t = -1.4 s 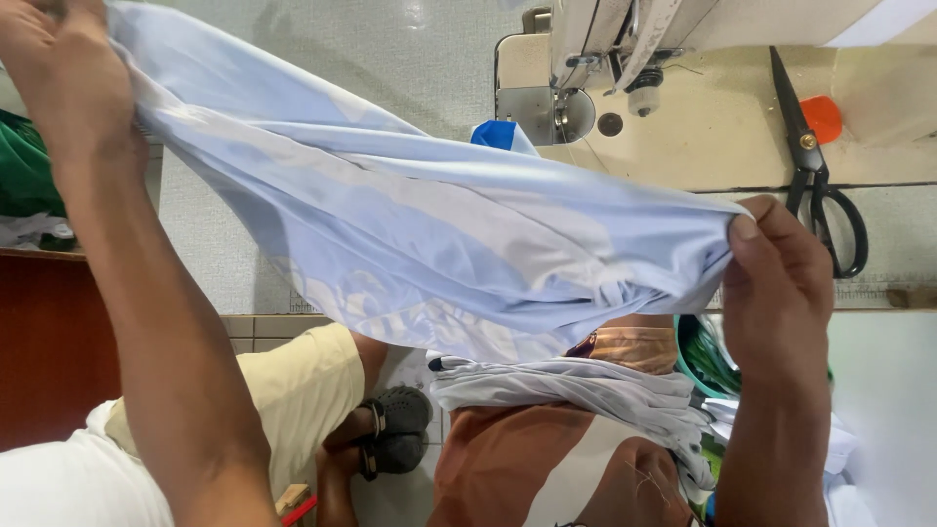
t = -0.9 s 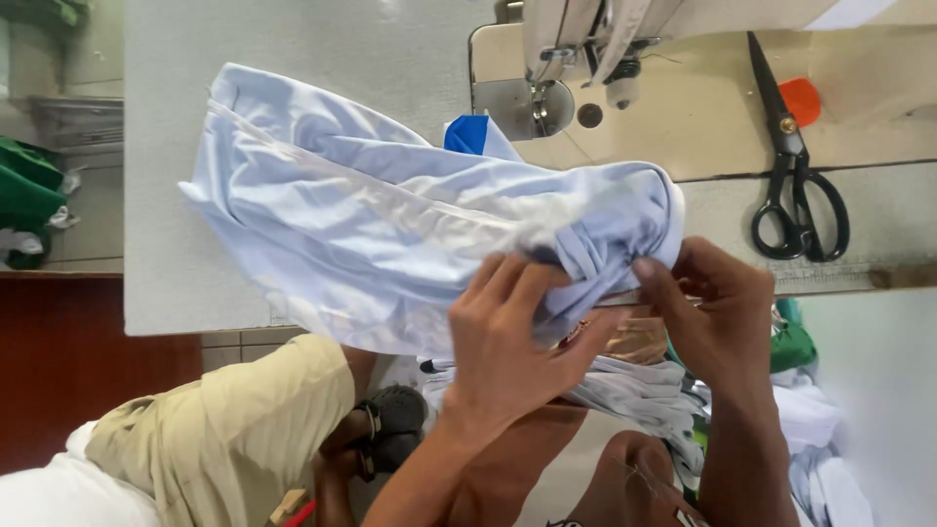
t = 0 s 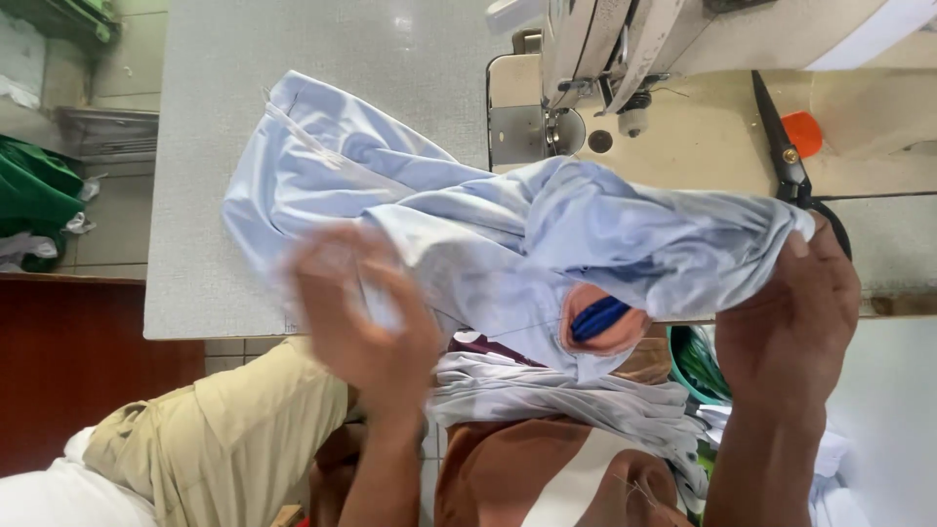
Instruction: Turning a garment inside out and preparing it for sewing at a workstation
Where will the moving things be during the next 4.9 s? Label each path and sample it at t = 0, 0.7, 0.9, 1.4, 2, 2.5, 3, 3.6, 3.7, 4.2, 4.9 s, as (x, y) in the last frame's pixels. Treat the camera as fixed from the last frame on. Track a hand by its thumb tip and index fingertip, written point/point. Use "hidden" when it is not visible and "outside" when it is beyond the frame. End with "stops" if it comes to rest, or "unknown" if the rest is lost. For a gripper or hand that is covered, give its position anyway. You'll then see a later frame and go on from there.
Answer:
light blue jersey garment: (505, 249) (490, 254) (468, 230) (506, 227) (522, 238) (516, 235) (514, 228) (510, 228) (512, 229) (530, 257) (547, 307)
left hand: (395, 287)/(396, 255) (590, 363)/(575, 332) (604, 312)/(572, 272) (502, 209)/(485, 224) (485, 274)/(518, 134) (467, 247)/(521, 134) (465, 243)/(521, 142) (457, 244)/(515, 142) (457, 239)/(512, 137) (569, 319)/(565, 206) (331, 242)/(319, 255)
right hand: (791, 239)/(780, 225) (713, 317)/(718, 315) (738, 307)/(718, 269) (625, 243)/(629, 244) (666, 240)/(609, 201) (665, 249)/(653, 204) (659, 287)/(659, 233) (589, 285)/(611, 237) (595, 292)/(615, 251) (624, 303)/(631, 261) (718, 282)/(770, 252)

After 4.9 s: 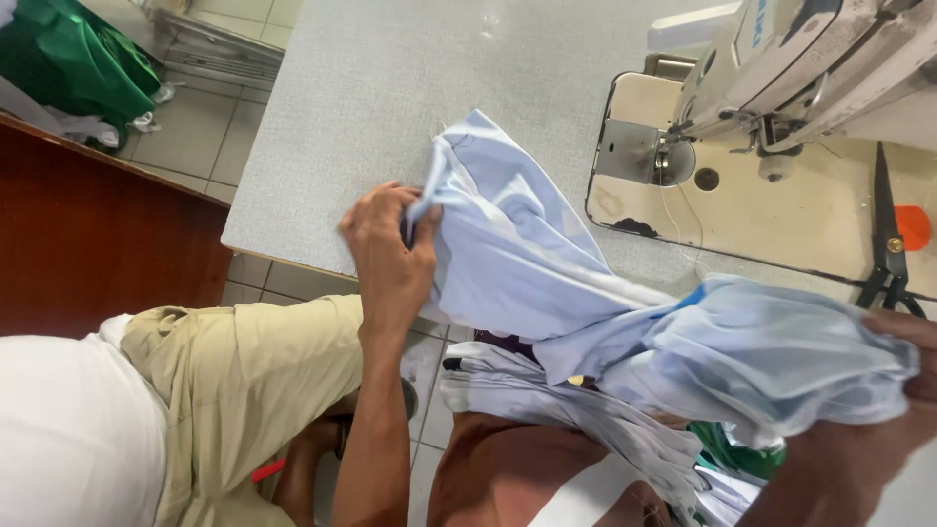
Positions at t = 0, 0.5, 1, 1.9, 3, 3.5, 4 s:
light blue jersey garment: (630, 322) (621, 266) (339, 370) (741, 358) hidden hidden (768, 484)
left hand: (434, 205)/(417, 215) (516, 235)/(477, 177) outside (786, 250)/(761, 260) unknown
right hand: (805, 345)/(869, 329) (643, 484)/(630, 403) (139, 350)/(121, 288) (790, 353)/(881, 355) unknown

